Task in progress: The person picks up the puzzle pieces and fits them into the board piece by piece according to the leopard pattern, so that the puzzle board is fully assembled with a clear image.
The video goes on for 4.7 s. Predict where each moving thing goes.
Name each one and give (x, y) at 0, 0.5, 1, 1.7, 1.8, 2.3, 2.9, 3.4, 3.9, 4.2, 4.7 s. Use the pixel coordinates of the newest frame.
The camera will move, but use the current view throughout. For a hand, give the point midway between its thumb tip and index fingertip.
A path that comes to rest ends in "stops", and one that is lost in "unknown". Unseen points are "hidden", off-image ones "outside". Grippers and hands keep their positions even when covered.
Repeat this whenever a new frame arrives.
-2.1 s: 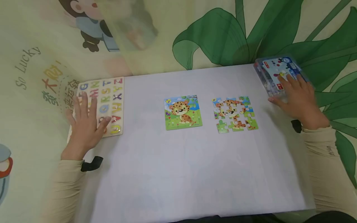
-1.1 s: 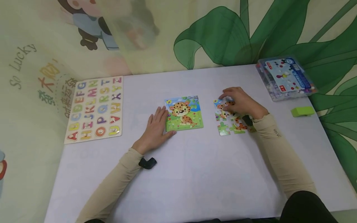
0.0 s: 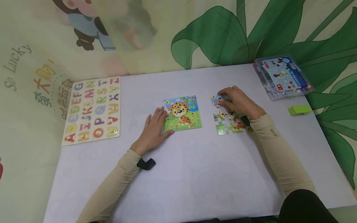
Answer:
leopard puzzle corner piece with yellow logo: (216, 100) (206, 100) (195, 102) (178, 103) (176, 103) (170, 104) stops
right hand: (219, 99) (209, 98) (197, 99) (180, 101) (178, 101) (172, 103) (170, 105) (170, 104) (191, 97) (216, 95) (229, 101)

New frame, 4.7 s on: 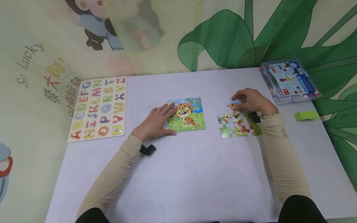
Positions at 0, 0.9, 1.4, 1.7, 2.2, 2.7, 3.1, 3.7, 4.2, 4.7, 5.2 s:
puzzle edge piece with leopard forehead: (235, 105) (234, 103) (233, 102) (234, 101) (223, 100) (206, 100) (193, 102) (184, 104) stops
right hand: (234, 103) (233, 102) (231, 101) (233, 102) (224, 101) (208, 100) (194, 102) (184, 105) (183, 105) (184, 105) (188, 102)

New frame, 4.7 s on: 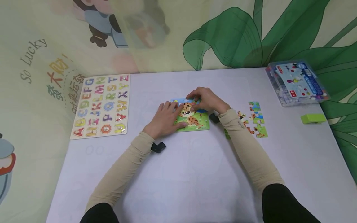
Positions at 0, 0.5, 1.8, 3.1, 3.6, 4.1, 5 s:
blue and green puzzle corner piece: (254, 106) (254, 106) (256, 105) (241, 99) (218, 100) (201, 102) (199, 103)
left hand: (184, 114) (185, 114) (186, 118) (188, 119) (188, 119) (188, 119) (193, 116)
right hand: (188, 104) (192, 101) (253, 105) (240, 99) (219, 99) (200, 102) (198, 103)

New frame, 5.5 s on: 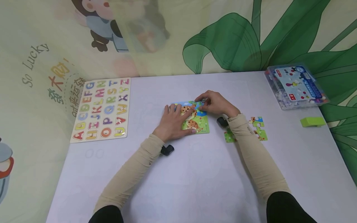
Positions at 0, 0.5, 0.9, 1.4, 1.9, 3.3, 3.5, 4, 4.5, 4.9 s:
left hand: (194, 120) (194, 119) (195, 119) (195, 118) (195, 119) (194, 119) (194, 119) (188, 118) (181, 117) (178, 121)
right hand: (198, 105) (197, 106) (197, 105) (198, 103) (198, 104) (198, 105) (200, 104) (224, 110) (231, 121) (230, 123)

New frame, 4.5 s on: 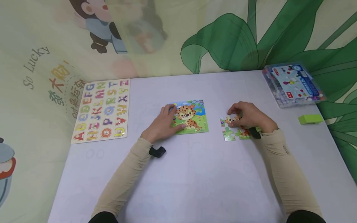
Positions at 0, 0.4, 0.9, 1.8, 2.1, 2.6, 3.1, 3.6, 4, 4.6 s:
puzzle edge piece with leopard cheek and grass: (226, 121) (226, 121) (223, 120) (213, 115) (193, 114) (179, 116) stops
right hand: (229, 120) (229, 121) (227, 120) (216, 115) (195, 116) (181, 119) stops

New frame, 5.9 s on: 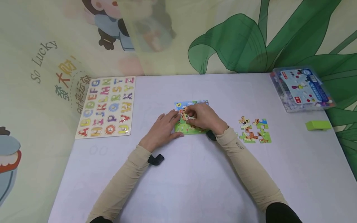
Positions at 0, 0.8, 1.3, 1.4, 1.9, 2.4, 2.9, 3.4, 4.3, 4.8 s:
right hand: (186, 119) (187, 120) (216, 112) (217, 113) (186, 120) stops

